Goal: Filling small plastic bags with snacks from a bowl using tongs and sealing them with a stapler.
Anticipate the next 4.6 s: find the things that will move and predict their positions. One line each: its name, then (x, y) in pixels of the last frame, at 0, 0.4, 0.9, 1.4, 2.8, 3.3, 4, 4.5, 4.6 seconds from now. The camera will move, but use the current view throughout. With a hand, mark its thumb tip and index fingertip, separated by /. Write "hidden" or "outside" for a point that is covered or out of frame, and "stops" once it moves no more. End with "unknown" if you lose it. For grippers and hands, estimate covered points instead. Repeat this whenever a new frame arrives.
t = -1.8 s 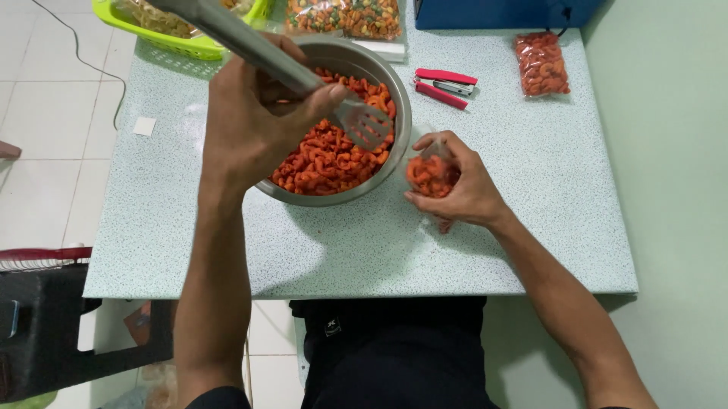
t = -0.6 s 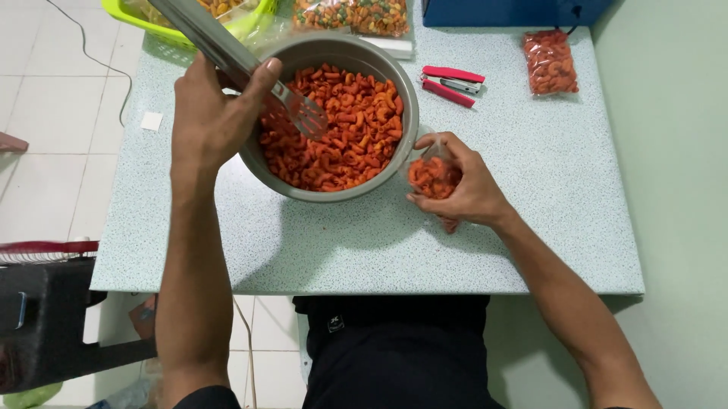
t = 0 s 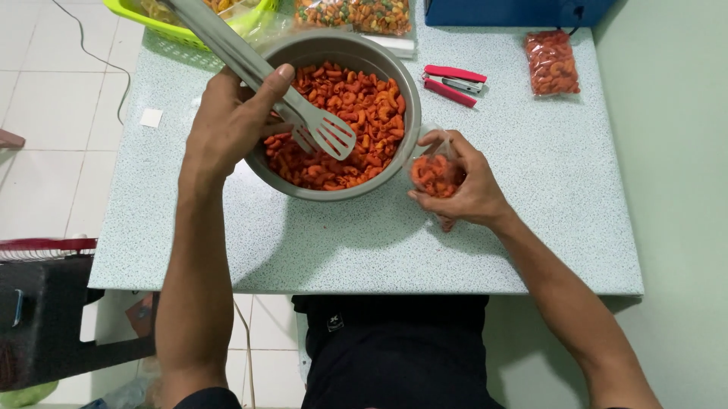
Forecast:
metal slotted tongs: (259, 74) (270, 82) (288, 88) (302, 81) (361, 70) (380, 71) (352, 52) (280, 58) (279, 59)
left hand: (292, 71)/(289, 68) (304, 88)/(301, 66) (320, 95)/(316, 77) (335, 96)/(324, 71) (386, 67)/(372, 53) (413, 75)/(387, 47) (380, 46)/(353, 39) (301, 43)/(291, 46) (302, 48)/(293, 50)

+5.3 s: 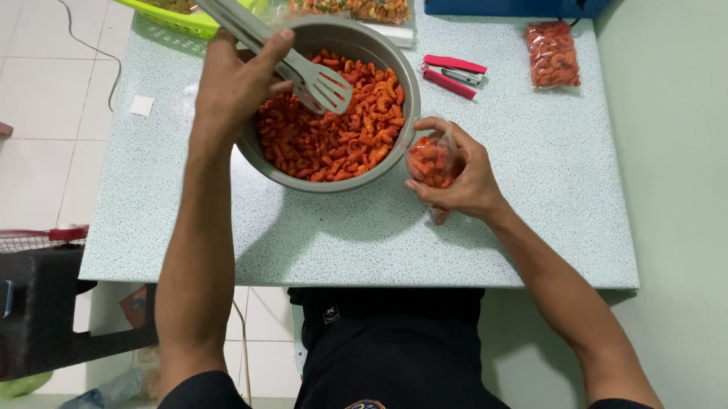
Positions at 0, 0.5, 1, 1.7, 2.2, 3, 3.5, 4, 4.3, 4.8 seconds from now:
metal slotted tongs: (271, 48) (283, 55) (292, 66) (309, 69) (304, 66) (336, 50) (360, 61) (376, 69) (372, 62) (287, 106)
small open plastic bag of orange snacks: (432, 164) (433, 163) (432, 163) (432, 163) (432, 164) (432, 169) (432, 170) (436, 172) (438, 171) (472, 145)
left hand: (290, 34)/(279, 35) (311, 47)/(311, 51) (321, 66)/(318, 52) (335, 71)/(334, 68) (330, 66)/(331, 53) (353, 37)/(363, 43) (383, 54)/(386, 57) (406, 80)/(395, 57) (398, 64)/(388, 57) (347, 124)/(326, 74)
right hand: (408, 188)/(416, 131) (408, 188)/(418, 132) (408, 189)/(417, 130) (409, 189)/(417, 133) (409, 190)/(417, 132) (409, 200)/(414, 148) (412, 199)/(416, 150) (411, 195)/(415, 143) (414, 190)/(426, 148) (432, 150)/(473, 118)

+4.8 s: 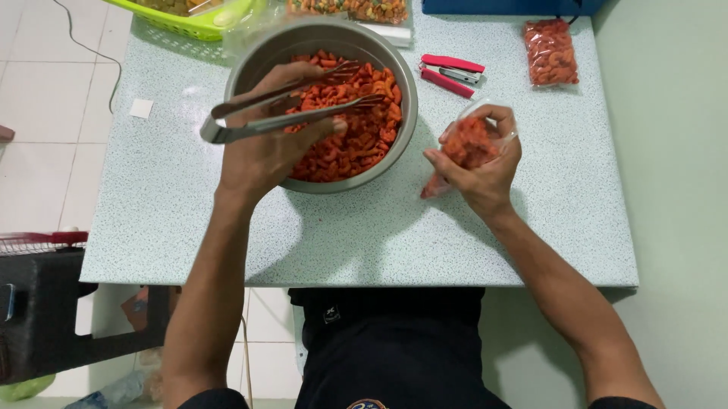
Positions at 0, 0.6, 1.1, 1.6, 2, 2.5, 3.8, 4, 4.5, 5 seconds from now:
metal slotted tongs: (284, 108) (290, 156) stops
small open plastic bag of orange snacks: (470, 145) (490, 133) (478, 140) (478, 141) (491, 135) (487, 137) (481, 151) (481, 148) (472, 128) (488, 111)
left hand: (344, 125)/(323, 76) (308, 202)/(218, 121) (406, 221)/(393, 173) (399, 230)/(406, 213) (414, 296)/(425, 291) (359, 111)/(369, 93) (487, 183)/(485, 172) (487, 187)/(484, 173) (488, 147)/(482, 152) (480, 163)/(465, 165)
right hand: (430, 150)/(471, 118) (451, 130)/(495, 101) (438, 143)/(475, 106) (443, 143)/(477, 106) (454, 133)/(494, 98) (447, 134)/(488, 100) (510, 97)/(488, 90) (520, 95)/(492, 87) (482, 119)/(474, 96) (482, 127)/(499, 82)

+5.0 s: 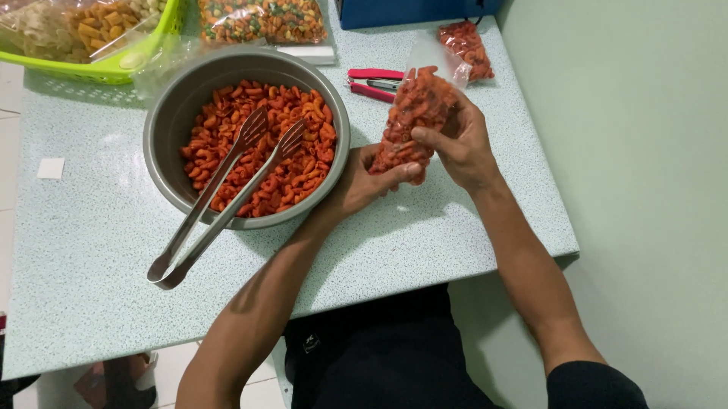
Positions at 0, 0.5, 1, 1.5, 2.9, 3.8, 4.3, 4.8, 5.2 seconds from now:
small open plastic bag of orange snacks: (416, 119) (414, 122) (403, 135) (399, 142) (409, 175) stops
left hand: (419, 169)/(407, 172) (421, 172)/(412, 162) (420, 156)/(415, 160) (412, 154)/(404, 147) (423, 161)/(411, 180) (414, 156)/(407, 187) (390, 149)/(407, 164) (407, 154)/(405, 179) (400, 161)/(396, 194)
right hand: (413, 135)/(420, 91) (416, 131)/(419, 96) (413, 127)/(405, 101) (415, 125)/(399, 110) (407, 142)/(395, 138) (412, 148)/(399, 146) (404, 150)/(385, 142) (398, 145)/(384, 145) (405, 143)/(392, 150)

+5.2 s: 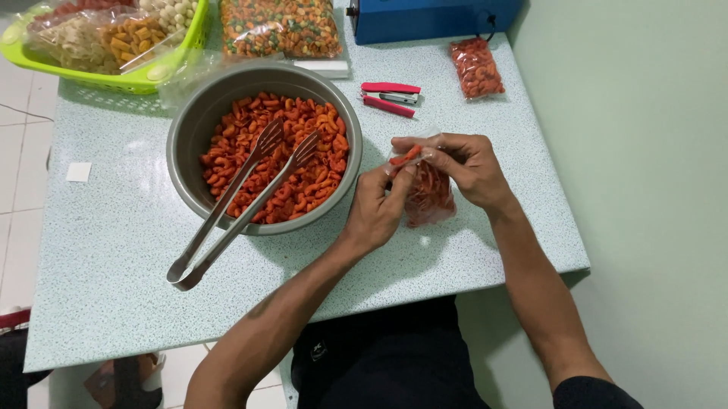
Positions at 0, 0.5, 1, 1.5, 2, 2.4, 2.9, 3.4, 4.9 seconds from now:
small open plastic bag of orange snacks: (424, 185) (413, 165) (391, 143) (437, 175) (429, 199) (417, 208) (423, 173) (417, 172) (378, 154)
left hand: (412, 168)/(407, 200) (362, 147)/(389, 132) (373, 153)/(387, 142) (420, 158)/(442, 156) (404, 165)/(426, 165) (410, 170)/(419, 176) (402, 162)/(411, 161) (392, 165)/(403, 128) (362, 150)/(367, 122)
right hand: (418, 150)/(404, 157) (359, 126)/(366, 145) (336, 109)/(354, 133) (459, 125)/(439, 140) (439, 146)/(418, 143) (425, 136)/(407, 134) (437, 160)/(428, 157) (394, 134)/(384, 138) (324, 120)/(352, 132)

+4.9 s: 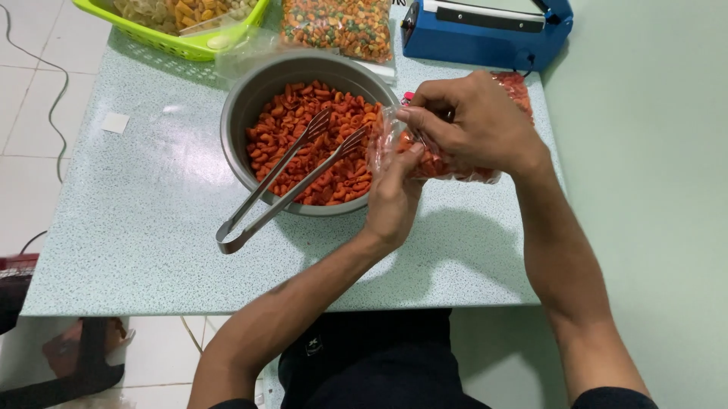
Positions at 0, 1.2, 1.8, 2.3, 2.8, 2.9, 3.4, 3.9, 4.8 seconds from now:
small open plastic bag of orange snacks: (435, 158) (430, 158) (430, 161) (422, 159) (426, 163) (427, 164) (433, 161) (477, 191) (454, 213)
left hand: (417, 151)/(424, 127) (400, 147)/(425, 133) (406, 144)/(423, 127) (393, 131)/(413, 109) (387, 131)/(415, 110) (377, 125)/(410, 99) (373, 128)/(417, 114) (471, 176)/(490, 170) (453, 171)/(453, 199)
right hand: (397, 114)/(418, 131) (400, 112)/(420, 127) (406, 109)/(420, 123) (399, 110)/(410, 115) (404, 116)/(418, 122) (405, 115)/(418, 122) (413, 112)/(419, 119) (514, 161)/(500, 163) (481, 185)/(470, 191)

